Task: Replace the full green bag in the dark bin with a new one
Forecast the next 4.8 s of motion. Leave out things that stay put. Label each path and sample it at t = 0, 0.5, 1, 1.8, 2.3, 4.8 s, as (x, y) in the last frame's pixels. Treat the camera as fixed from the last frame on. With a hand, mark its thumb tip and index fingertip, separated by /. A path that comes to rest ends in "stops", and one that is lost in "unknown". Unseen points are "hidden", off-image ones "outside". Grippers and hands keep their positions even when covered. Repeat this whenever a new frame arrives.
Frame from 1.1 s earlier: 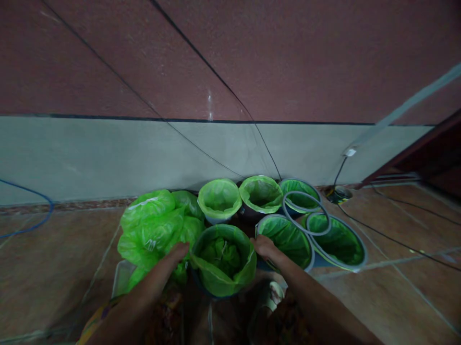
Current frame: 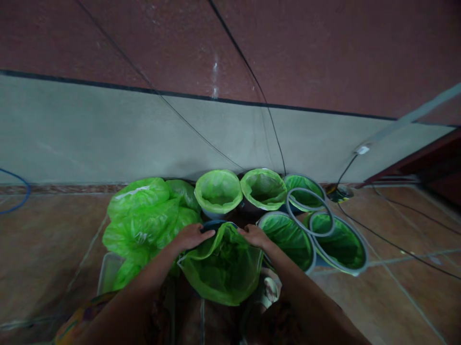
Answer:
full green drawstring bag: (222, 263) (227, 257) (227, 254) (230, 250) (229, 249) (219, 244)
left hand: (215, 232)/(205, 235) (199, 219)/(204, 220) (212, 222)/(215, 220) (203, 213)/(200, 209) (192, 241)/(194, 238) (206, 222)/(200, 230)
right hand: (238, 229)/(244, 232) (251, 230)/(246, 230) (234, 236)/(234, 223) (248, 217)/(246, 221) (257, 215)/(253, 215) (246, 251)/(244, 246)

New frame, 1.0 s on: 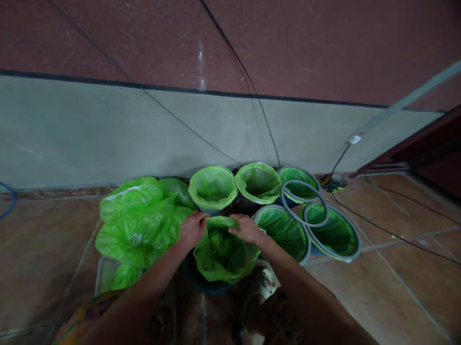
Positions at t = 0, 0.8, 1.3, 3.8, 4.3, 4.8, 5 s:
full green drawstring bag: (223, 250) (225, 247) (225, 245) (215, 241) (218, 245) stops
left hand: (206, 220)/(210, 217) (197, 212)/(194, 207) (188, 239)/(190, 236) (200, 220)/(194, 229) (224, 240)/(222, 247) (227, 243)/(226, 246) (227, 244)/(226, 246)
right hand: (230, 232)/(229, 220) (243, 213)/(241, 217) (252, 210)/(248, 210) (242, 246)/(240, 241) (227, 238)/(230, 237) (240, 249)/(243, 245) (238, 245)/(239, 249)

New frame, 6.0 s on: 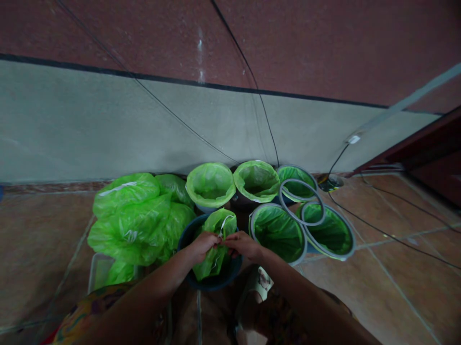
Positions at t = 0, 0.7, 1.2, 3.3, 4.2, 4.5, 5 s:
left hand: (222, 243)/(221, 245) (202, 197)/(206, 193) (241, 227)/(240, 237) (216, 210)/(211, 222) (227, 219)/(226, 223) (223, 225)/(226, 225) (227, 219)/(231, 218)
right hand: (220, 244)/(223, 249) (257, 208)/(258, 201) (236, 210)/(232, 203) (243, 220)/(239, 225) (236, 220)/(235, 201) (234, 234)/(229, 225) (228, 218)/(224, 220)

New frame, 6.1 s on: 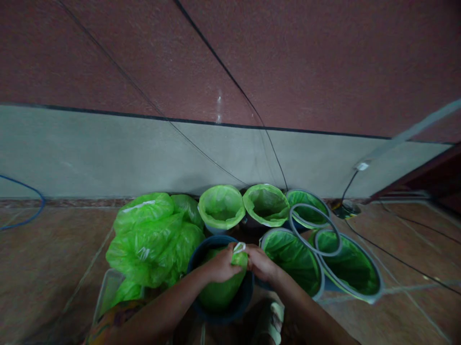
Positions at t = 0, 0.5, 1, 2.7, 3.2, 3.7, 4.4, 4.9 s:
full green drawstring bag: (222, 278) (213, 288) (219, 283) (136, 205) (139, 198) stops
new empty green bag: (128, 291) (128, 291) (128, 291) (128, 291) (127, 285) (123, 274) outside (210, 304)
left hand: (241, 270)/(242, 247) (230, 248)/(237, 254) (229, 244)/(233, 241) (99, 233)/(105, 232) unknown
right hand: (238, 246)/(238, 253) (229, 270)/(224, 246) (238, 237)/(241, 228) (184, 298)/(178, 296) (187, 316)/(183, 321) (168, 288)/(173, 263) outside outside/(309, 342)

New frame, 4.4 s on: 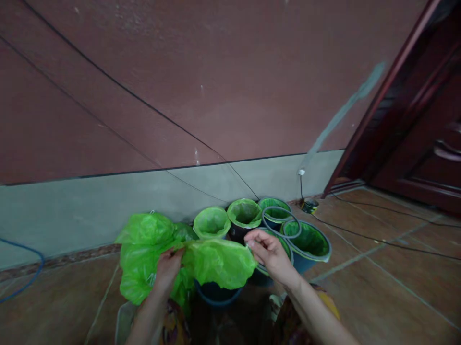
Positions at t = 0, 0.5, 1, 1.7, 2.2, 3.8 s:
new empty green bag: (218, 262) (210, 261) (229, 268) (270, 243) (255, 247) (254, 241)
right hand: (248, 241)/(245, 243) (264, 277)/(262, 265) (265, 266)/(261, 268) (245, 274)/(238, 252) (267, 238)/(255, 231) (314, 268)/(311, 269)

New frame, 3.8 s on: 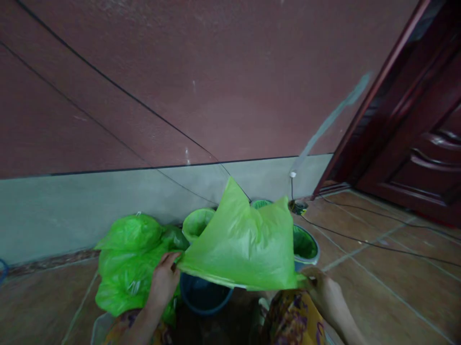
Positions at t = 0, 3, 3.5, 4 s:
new empty green bag: (243, 244) (317, 325) (280, 321) (279, 322)
left hand: (176, 263)/(183, 251) (260, 291)/(258, 287) (245, 304)/(240, 298) (237, 296)/(236, 292)
right hand: (303, 272)/(299, 272) outside/(264, 335) (303, 292)/(304, 282) (317, 300)/(310, 296)

